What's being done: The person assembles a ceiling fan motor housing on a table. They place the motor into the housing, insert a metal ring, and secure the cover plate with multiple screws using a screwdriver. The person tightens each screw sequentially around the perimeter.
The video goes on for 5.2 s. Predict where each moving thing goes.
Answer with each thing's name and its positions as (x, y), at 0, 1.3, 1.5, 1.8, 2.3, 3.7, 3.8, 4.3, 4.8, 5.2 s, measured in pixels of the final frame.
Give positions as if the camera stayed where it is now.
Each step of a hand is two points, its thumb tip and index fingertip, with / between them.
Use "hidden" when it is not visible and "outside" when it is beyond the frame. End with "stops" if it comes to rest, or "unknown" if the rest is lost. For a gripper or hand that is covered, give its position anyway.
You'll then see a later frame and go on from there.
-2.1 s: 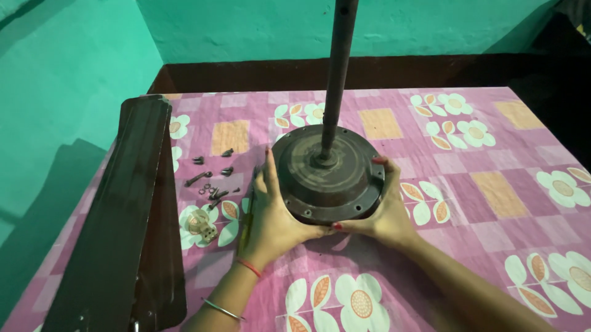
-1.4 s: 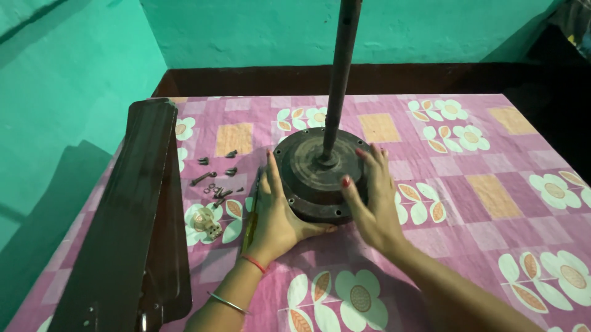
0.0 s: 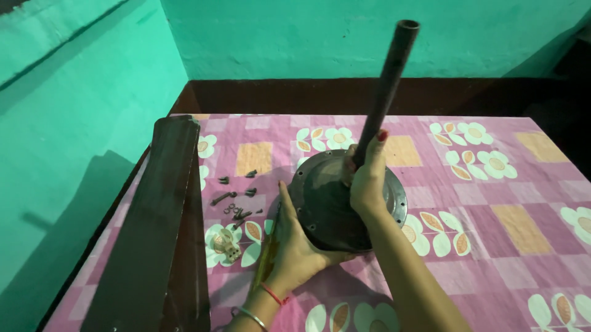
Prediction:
dark fan motor cover with downrod and stator: (347, 192) (445, 266) (456, 269) (470, 264) (479, 249) (513, 198) (514, 189) (507, 182) (503, 181) (495, 183)
round motor housing bowl with silver ring: (340, 249) (341, 207) (343, 208) (347, 208) (349, 207) (360, 200) (360, 200) (360, 200) (360, 200) (354, 207)
left hand: (354, 256)/(273, 183) (354, 262)/(280, 183) (355, 261)/(281, 183) (353, 260)/(283, 182) (352, 259)/(292, 183) (484, 135)/(475, 163) (480, 122)/(439, 160) (468, 114)/(434, 152) (418, 131)/(412, 137) (331, 181)/(312, 162)
right hand: (387, 137)/(358, 167) (556, 166)/(483, 206) (567, 171)/(493, 210) (581, 176)/(512, 211) (559, 155)/(507, 188) (557, 161)/(500, 161) outside/(530, 162) (587, 184)/(518, 166) outside/(537, 159) outside/(537, 159)

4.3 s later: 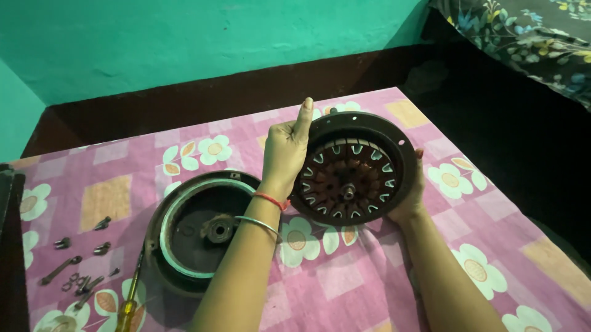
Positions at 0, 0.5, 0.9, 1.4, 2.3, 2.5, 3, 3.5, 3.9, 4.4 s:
left hand: (310, 103)/(291, 149) (262, 132)/(269, 136) (192, 206)/(167, 189) (167, 229)/(154, 207) (166, 228)/(152, 207) (163, 230)/(149, 210) (179, 225)/(178, 219) (184, 240)/(166, 210) (188, 241)/(165, 205) (184, 234)/(166, 205)
right hand: (424, 149)/(378, 140) (436, 149)/(390, 130) (451, 156)/(391, 130) (460, 169)/(436, 158) (216, 255)/(205, 222) (216, 253)/(210, 211) (225, 246)/(219, 208) (221, 251)/(218, 216) (204, 241)/(203, 200) (204, 247)/(192, 210)

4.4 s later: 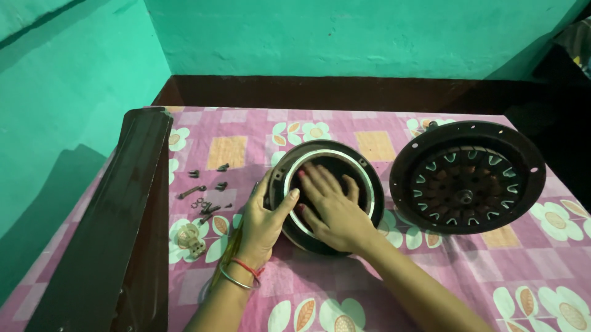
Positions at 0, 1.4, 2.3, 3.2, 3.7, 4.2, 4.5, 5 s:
left hand: (296, 193)/(283, 167) (284, 187)/(284, 174) (275, 181)/(272, 175) (271, 184)/(268, 176) (271, 196)/(271, 180) (265, 188)/(263, 185) (267, 195)/(264, 184) (267, 197)/(267, 184)
right hand: (303, 210)/(301, 177) (312, 204)/(308, 198) (269, 137)/(277, 130) (345, 208)/(369, 181) (375, 201)/(374, 185) (371, 198)/(369, 190) (375, 196)/(364, 192) (376, 195)/(370, 184)

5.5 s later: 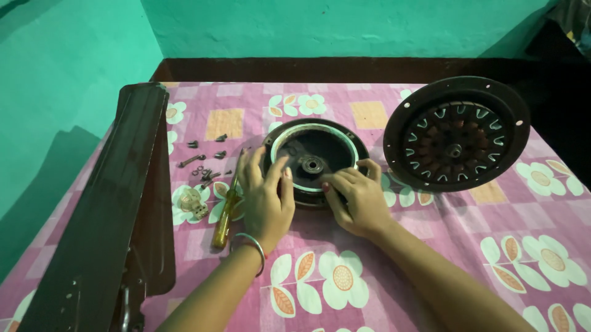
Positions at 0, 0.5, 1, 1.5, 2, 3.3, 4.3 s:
dark fan motor cover with downrod and stator: (456, 134) (456, 134) (456, 134) (456, 134) (456, 134) (435, 135) (451, 136)
left hand: (286, 174)/(284, 159) (307, 192)/(308, 186) (312, 191)/(312, 185) (303, 191)/(309, 182) (294, 192)/(301, 186) (396, 175)/(378, 137) (418, 164)/(386, 140)
right hand: (331, 188)/(324, 179) (331, 193)/(328, 187) (331, 194)/(327, 188) (336, 197)/(324, 181) (329, 220)/(313, 198) (512, 140)/(483, 138) (469, 101)/(445, 107)

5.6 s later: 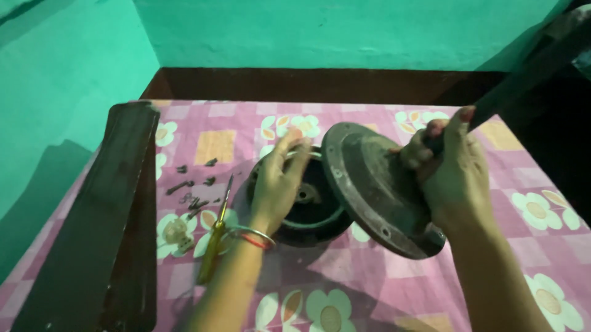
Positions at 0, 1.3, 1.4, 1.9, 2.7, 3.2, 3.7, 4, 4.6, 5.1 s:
dark fan motor cover with downrod and stator: (388, 186) (297, 169) (295, 169) (297, 174) (299, 176) (296, 176) (298, 180) (302, 178) stops
round motor housing bowl with silver ring: (303, 196) (291, 229) (290, 231) (292, 236) (293, 239) stops
yellow-handled screwdriver: (217, 235) (217, 235) (217, 235) (217, 235) (217, 235) (217, 235) (217, 235) (217, 235) (216, 213) (215, 193)
left hand: (307, 144)/(301, 130) (268, 201)/(233, 153) (266, 203)/(234, 154) (258, 194)/(236, 158) (315, 238)/(261, 173) (313, 240)/(267, 177) (315, 238)/(264, 171) (311, 244)/(262, 172) (269, 244)/(246, 170) (218, 216)/(212, 183)
right hand: (473, 109)/(436, 138) (297, 103)/(306, 134) (298, 108)/(306, 138) (298, 125)/(303, 151) (295, 129)/(303, 156) (296, 132)/(305, 157) (299, 141)/(299, 151) (315, 217)/(323, 160) (314, 244)/(324, 186) (313, 243)/(325, 189)

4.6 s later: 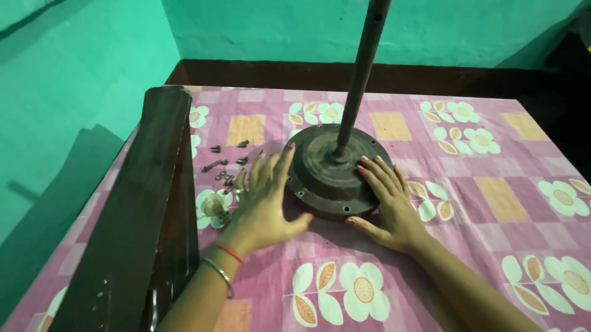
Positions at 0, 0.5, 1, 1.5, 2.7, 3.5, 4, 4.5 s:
yellow-handled screwdriver: (252, 187) (256, 171) (268, 149) (373, 140) (400, 145) (338, 115) (274, 184) (277, 198)
left hand: (307, 220)/(288, 148) (257, 193)/(251, 162) (271, 146)/(259, 126) (373, 130)/(361, 77) (408, 154)/(420, 105) (352, 106)/(331, 53) (281, 157)/(263, 140) (233, 148)/(229, 140)

